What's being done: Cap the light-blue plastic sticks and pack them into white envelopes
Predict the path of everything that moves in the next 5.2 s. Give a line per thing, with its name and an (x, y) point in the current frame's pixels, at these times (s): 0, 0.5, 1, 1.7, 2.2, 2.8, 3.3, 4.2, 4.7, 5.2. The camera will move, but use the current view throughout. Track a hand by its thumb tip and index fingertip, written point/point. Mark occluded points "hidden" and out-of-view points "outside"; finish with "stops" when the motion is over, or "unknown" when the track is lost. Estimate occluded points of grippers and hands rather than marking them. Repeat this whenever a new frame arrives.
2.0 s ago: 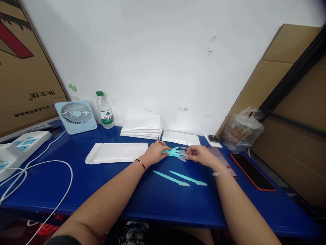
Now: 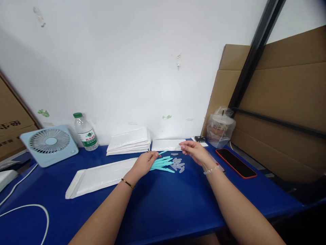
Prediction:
light-blue plastic stick: (159, 154) (160, 154) (164, 168) (166, 178) stops
light-blue plastic stick: hidden hidden hidden hidden (165, 164) (166, 164) (162, 159) (165, 174) stops
left hand: (158, 154)/(160, 157) (158, 156)/(159, 156) (165, 169)/(165, 171) (161, 170)/(162, 169) (161, 165)/(160, 165) (163, 166)/(162, 167) (161, 161)/(159, 163) (159, 167)/(158, 165) (159, 164)/(158, 163) (161, 173)/(160, 170)
right hand: (182, 147)/(180, 145) (175, 148)/(174, 150) (176, 159)/(175, 159) (177, 159)/(176, 158) (177, 163)/(180, 160) (173, 162)/(175, 162) (175, 158)/(176, 157) (175, 169)/(176, 169) (178, 162)/(178, 161) (176, 172)/(175, 170)

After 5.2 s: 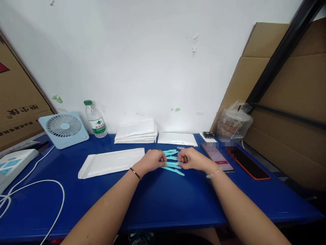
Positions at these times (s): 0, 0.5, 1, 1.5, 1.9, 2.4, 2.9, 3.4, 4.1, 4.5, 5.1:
left hand: (167, 164)/(166, 162) (163, 159)/(163, 159) (166, 157)/(165, 157) (166, 159)/(165, 159) (162, 159)/(162, 160) (167, 164)/(164, 161) (163, 161)/(162, 162) (164, 157)/(161, 157) (165, 158)/(163, 159) (164, 157)/(162, 158) (162, 154)/(162, 151)
right hand: (181, 165)/(181, 163) (185, 161)/(184, 160) (183, 159)/(182, 158) (185, 163)/(183, 160) (192, 164)/(189, 162) (193, 164)/(191, 163) (190, 161)/(188, 160) (187, 158)/(186, 157) (186, 159)/(185, 158) (189, 157)/(188, 157) (191, 155)/(189, 154)

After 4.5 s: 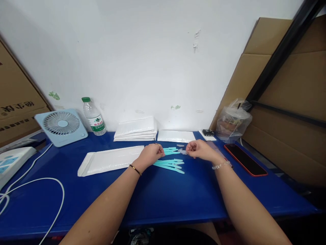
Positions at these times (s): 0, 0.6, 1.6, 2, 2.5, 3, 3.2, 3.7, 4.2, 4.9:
left hand: (164, 155)/(162, 156) (162, 152)/(162, 148) (159, 147)/(159, 150) (160, 146)/(160, 150) (164, 153)/(162, 157) (161, 151)/(159, 153) (161, 148)/(159, 152) (164, 150)/(162, 153) (159, 150)/(159, 150) (159, 151)/(159, 151)
right hand: (189, 155)/(188, 154) (190, 152)/(189, 151) (188, 140)/(187, 142) (187, 138)/(188, 142) (184, 145)/(185, 148) (185, 147)/(183, 148) (183, 147)/(181, 147) (180, 151)/(177, 151) (183, 150)/(181, 151) (183, 149)/(182, 152)

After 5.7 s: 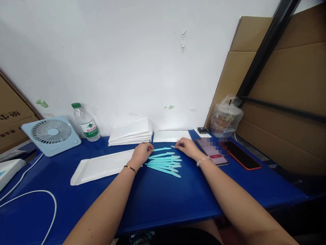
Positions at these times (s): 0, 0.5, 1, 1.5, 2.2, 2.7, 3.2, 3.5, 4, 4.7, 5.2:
white padded envelope: (105, 165) (105, 165) (105, 165) (105, 165) (105, 165) (105, 165) (105, 165) (107, 170) (134, 144) (146, 158) (152, 145)
bunch of light-blue plastic sticks: (164, 163) (164, 163) (164, 163) (166, 164) (172, 213) (175, 204) (215, 194) (221, 187) (176, 175) (192, 139) (184, 120)
left hand: (152, 150)/(153, 151) (152, 150)/(153, 151) (152, 151)/(153, 151) (166, 172)/(163, 151) (166, 204)/(166, 196) (167, 193)/(168, 190) (156, 195)/(152, 161) (119, 181)/(120, 153) (126, 135)/(125, 133) (156, 161)/(157, 146) (164, 149)/(156, 134)
right hand: (177, 147)/(176, 148) (177, 148)/(176, 149) (175, 150)/(176, 151) (169, 171)/(166, 148) (180, 202)/(176, 200) (184, 199)/(176, 189) (196, 166)/(197, 169) (202, 168)/(202, 167) (164, 167)/(167, 158) (181, 134)/(184, 138) (176, 114)/(172, 120)

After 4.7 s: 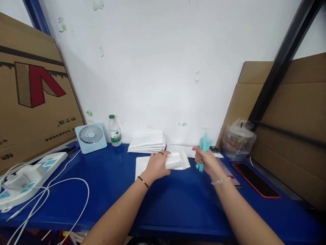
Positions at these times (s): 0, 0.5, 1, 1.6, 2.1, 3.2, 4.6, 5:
white padded envelope: (162, 164) (170, 153) (164, 152) (164, 163) (166, 162) (184, 148) (189, 148) (189, 148)
white padded envelope: (147, 139) (147, 139) (147, 139) (147, 139) (147, 139) (147, 139) (154, 142) (163, 134)
bunch of light-blue plastic sticks: (203, 151) (199, 135) hidden hidden hidden hidden hidden hidden
left hand: (170, 169)/(171, 156) (179, 159)/(173, 145) (170, 153)/(162, 140) (172, 165)/(175, 154) (172, 163)/(175, 160) (150, 149)/(150, 150) (166, 144)/(161, 136) (178, 141)/(171, 131)
right hand: (194, 147)/(196, 152) (191, 131)/(187, 135) (167, 127)/(166, 123) (170, 153)/(161, 138) (174, 152)/(177, 150) (171, 139)/(171, 141) (173, 154)/(170, 155) (175, 153)/(174, 156)

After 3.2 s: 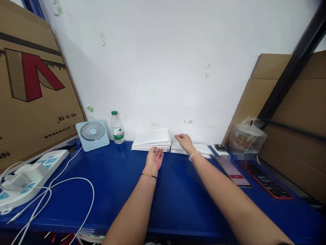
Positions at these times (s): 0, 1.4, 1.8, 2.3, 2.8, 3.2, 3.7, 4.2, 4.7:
white padded envelope: (151, 137) (164, 140) (176, 132) (164, 132) (178, 142) (182, 138) (181, 136) (175, 117) (153, 165)
bunch of light-blue plastic sticks: hidden hidden (186, 161) (190, 156) (189, 169) stops
left hand: (156, 147)/(156, 148) (176, 143)/(170, 134) (191, 140)/(182, 129) (178, 135)/(171, 127) (186, 149)/(178, 137) (190, 143)/(182, 133) (188, 135)/(180, 129) (183, 125)/(174, 118) (162, 173)/(161, 154)
right hand: (177, 137)/(177, 139) (180, 152)/(177, 153) (182, 152)/(181, 155) (193, 148)/(194, 154) (188, 153)/(189, 159) (188, 153)/(188, 160) (187, 154)/(187, 159) (188, 154)/(187, 159) (184, 159)/(186, 162)

